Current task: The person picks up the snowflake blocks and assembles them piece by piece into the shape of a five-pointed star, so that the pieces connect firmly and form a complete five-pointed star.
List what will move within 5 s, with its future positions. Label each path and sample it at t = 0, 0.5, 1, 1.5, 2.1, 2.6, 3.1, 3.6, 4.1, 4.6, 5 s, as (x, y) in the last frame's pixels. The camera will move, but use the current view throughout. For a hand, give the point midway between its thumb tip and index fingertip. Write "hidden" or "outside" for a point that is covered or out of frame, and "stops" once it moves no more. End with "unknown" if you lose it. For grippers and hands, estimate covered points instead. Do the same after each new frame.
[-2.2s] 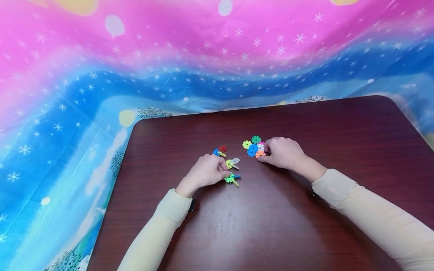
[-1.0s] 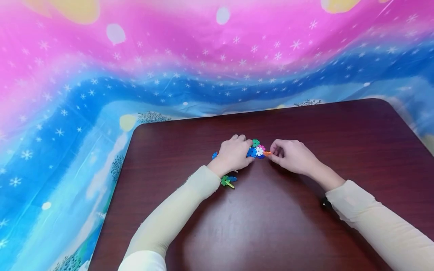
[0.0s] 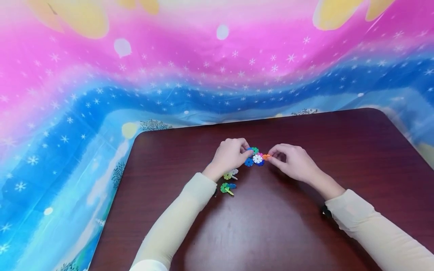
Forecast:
orange snowflake disc: (266, 157) (262, 156) (260, 157) (260, 157) (259, 159) (257, 159) (255, 157) stops
light blue snowflake disc: (250, 151) (254, 159) (254, 160) (253, 161) (254, 163) (251, 164) (249, 163) (248, 162) (248, 160) stops
right hand: (271, 159) (267, 158) (265, 160) (266, 159) (264, 161) (262, 158) (260, 160) (264, 156) (265, 157) (260, 161) (259, 161)

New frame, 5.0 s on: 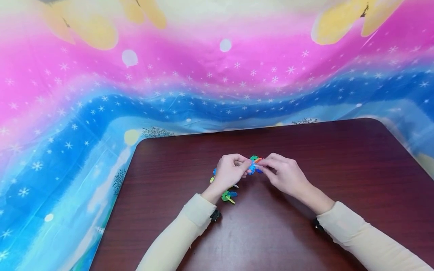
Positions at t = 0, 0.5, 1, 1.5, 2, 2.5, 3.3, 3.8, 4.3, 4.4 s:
orange snowflake disc: (258, 161) (246, 155) (242, 159) (246, 164) (251, 166) (251, 166) (229, 163) (205, 161) stops
light blue snowflake disc: (252, 167) (239, 160) (235, 164) (239, 167) (243, 169) (244, 170) (225, 167) (201, 167) stops
white snowflake disc: (258, 166) (246, 161) (242, 165) (245, 170) (251, 172) (253, 173) (233, 167) (209, 166) stops
pink snowflake disc: (262, 162) (262, 162) (262, 162) (265, 162) (260, 161) (259, 163) (236, 157) (210, 155) stops
left hand: (253, 163) (242, 158) (237, 161) (241, 165) (246, 168) (247, 170) (226, 167) (203, 166) stops
right hand: (260, 168) (264, 161) (265, 162) (269, 161) (264, 161) (262, 163) (251, 159) (234, 177) stops

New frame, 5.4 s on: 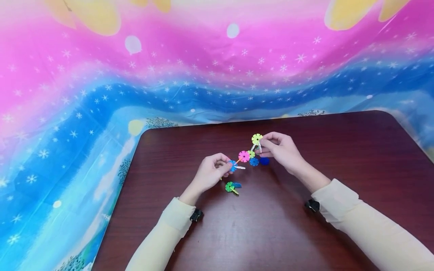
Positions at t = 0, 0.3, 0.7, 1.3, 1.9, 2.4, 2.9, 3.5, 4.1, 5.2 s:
pink snowflake disc: (244, 156) (249, 156) (250, 158) (246, 160) (247, 164) (247, 165) (248, 165) (241, 158) (241, 157) (245, 163)
yellow snowflake piece with two white discs: (257, 141) (258, 140) (258, 143) (254, 147) (251, 149) (252, 151) (250, 150) (242, 143) (241, 142) (244, 147)
dark blue snowflake disc: (264, 160) (264, 160) (264, 160) hidden hidden hidden hidden (264, 159) (262, 158) (255, 160)
left hand: (234, 165) (238, 166) (239, 165) (242, 158) (250, 162) (249, 163) (248, 163) (242, 150) (242, 149) (249, 152)
right hand: (262, 142) (263, 141) (262, 143) (259, 148) (254, 150) (253, 154) (253, 150) (267, 160) (266, 158) (259, 159)

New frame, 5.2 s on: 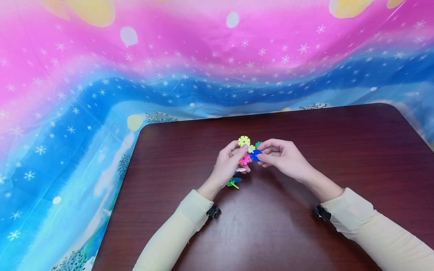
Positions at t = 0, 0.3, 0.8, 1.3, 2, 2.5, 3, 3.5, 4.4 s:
orange snowflake disc: hidden hidden hidden hidden (199, 156) (207, 158) (220, 163) (229, 165) (227, 166)
light blue snowflake disc: hidden hidden hidden (208, 166) (196, 165) (203, 166) (217, 172) (225, 174) (225, 175)
white snowflake disc: (241, 170) (242, 172) (242, 172) (214, 164) (201, 161) (209, 162) (224, 167) (233, 170) (232, 169)
pink snowflake disc: (245, 159) (245, 161) (246, 162) (216, 154) (203, 151) (211, 153) (224, 159) (233, 161) (231, 160)
yellow snowflake piece with two white discs: (244, 142) (244, 144) (243, 145) (214, 137) (199, 138) (206, 139) (217, 143) (225, 145) (221, 146)
dark blue snowflake disc: (256, 155) (256, 156) (255, 155) (226, 146) (211, 144) (219, 144) (232, 148) (239, 149) (236, 147)
green snowflake piece with yellow and blue discs: (233, 182) (233, 182) (233, 182) (233, 182) (234, 181) (236, 175) (249, 145) (254, 145) (248, 139)
left hand: (250, 147) (252, 150) (252, 150) (222, 141) (206, 139) (216, 141) (230, 147) (240, 150) (236, 147)
right hand: (260, 154) (260, 155) (258, 154) (246, 155) (233, 180) (236, 172) (255, 143) (259, 142) (260, 143)

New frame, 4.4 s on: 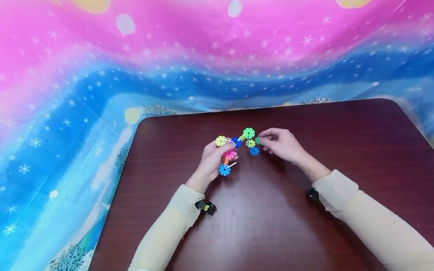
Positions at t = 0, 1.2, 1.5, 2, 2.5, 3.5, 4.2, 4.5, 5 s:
orange snowflake disc: (227, 162) (233, 161) (236, 160) (243, 165) (248, 172) (250, 177) (200, 169) (198, 171) (202, 171)
light blue snowflake disc: (224, 170) (234, 169) (237, 167) (245, 173) (252, 179) (254, 184) (204, 175) (201, 178) (206, 178)
white snowflake disc: (232, 165) (239, 161) (243, 161) (249, 166) (253, 171) (255, 175) (205, 167) (203, 170) (208, 170)
pink snowflake disc: (231, 155) (233, 152) (235, 151) (241, 157) (244, 165) (245, 169) (195, 161) (194, 164) (198, 164)
yellow snowflake piece with two white discs: (221, 142) (219, 141) (220, 141) (230, 154) (234, 162) (233, 167) (182, 160) (181, 163) (186, 162)
dark blue snowflake disc: (236, 142) (235, 140) (237, 139) (241, 144) (241, 152) (241, 157) (192, 149) (191, 152) (195, 152)
green snowflake piece with yellow and blue discs: (248, 134) (242, 128) (245, 126) (246, 130) (240, 136) (240, 141) (191, 135) (191, 138) (194, 137)
light blue snowflake disc: (254, 151) (254, 148) (252, 146) (254, 143) (252, 149) (251, 151) (201, 144) (201, 147) (205, 147)
left hand: (236, 142) (232, 140) (234, 139) (241, 142) (246, 141) (247, 145) (198, 139) stops
right hand: (261, 139) (257, 147) (257, 145) (259, 143) (257, 147) (257, 147) (239, 147) (226, 147) (224, 153)

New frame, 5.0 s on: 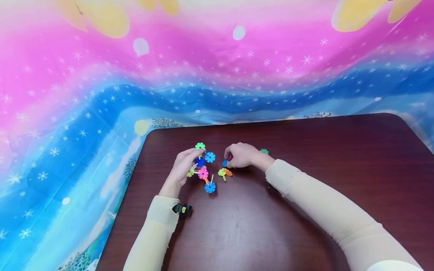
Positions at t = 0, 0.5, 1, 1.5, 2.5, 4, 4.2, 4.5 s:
orange snowflake disc: (207, 181) (219, 181) (239, 179) (249, 179) (254, 180) (261, 170) stops
light blue snowflake disc: (210, 187) (223, 188) (245, 185) (256, 184) (261, 184) (269, 171) stops
white snowflake disc: (212, 179) (224, 179) (244, 176) (254, 175) (258, 175) (262, 165) (264, 165) hidden
pink snowflake disc: (203, 173) (215, 173) (233, 173) (242, 174) (246, 175) (253, 171) stops
yellow snowflake piece with two white discs: (191, 172) (202, 173) (221, 175) (228, 178) (232, 180) (244, 182) (246, 182) (248, 184)
dark blue snowflake disc: (200, 162) (212, 162) (229, 164) (235, 166) (238, 167) (241, 169) (243, 169) (245, 169)
green snowflake piece with yellow and blue discs: (200, 148) (210, 148) (223, 148) (228, 151) (229, 153) (226, 159) stops
light blue snowflake disc: (210, 157) (220, 157) (236, 154) (241, 155) (244, 155) (241, 156) (242, 156) (244, 155)
blue snowflake piece with red and yellow discs: (227, 162) (240, 155) (251, 154) (257, 146) (255, 147) (247, 144) stops
left hand: (205, 152) (216, 150) (234, 153) (240, 154) (245, 156) (243, 152) (245, 152) (247, 152)
right hand: (228, 163) (240, 154) (253, 152) (261, 144) (259, 145) (267, 150) (265, 152) (262, 156)

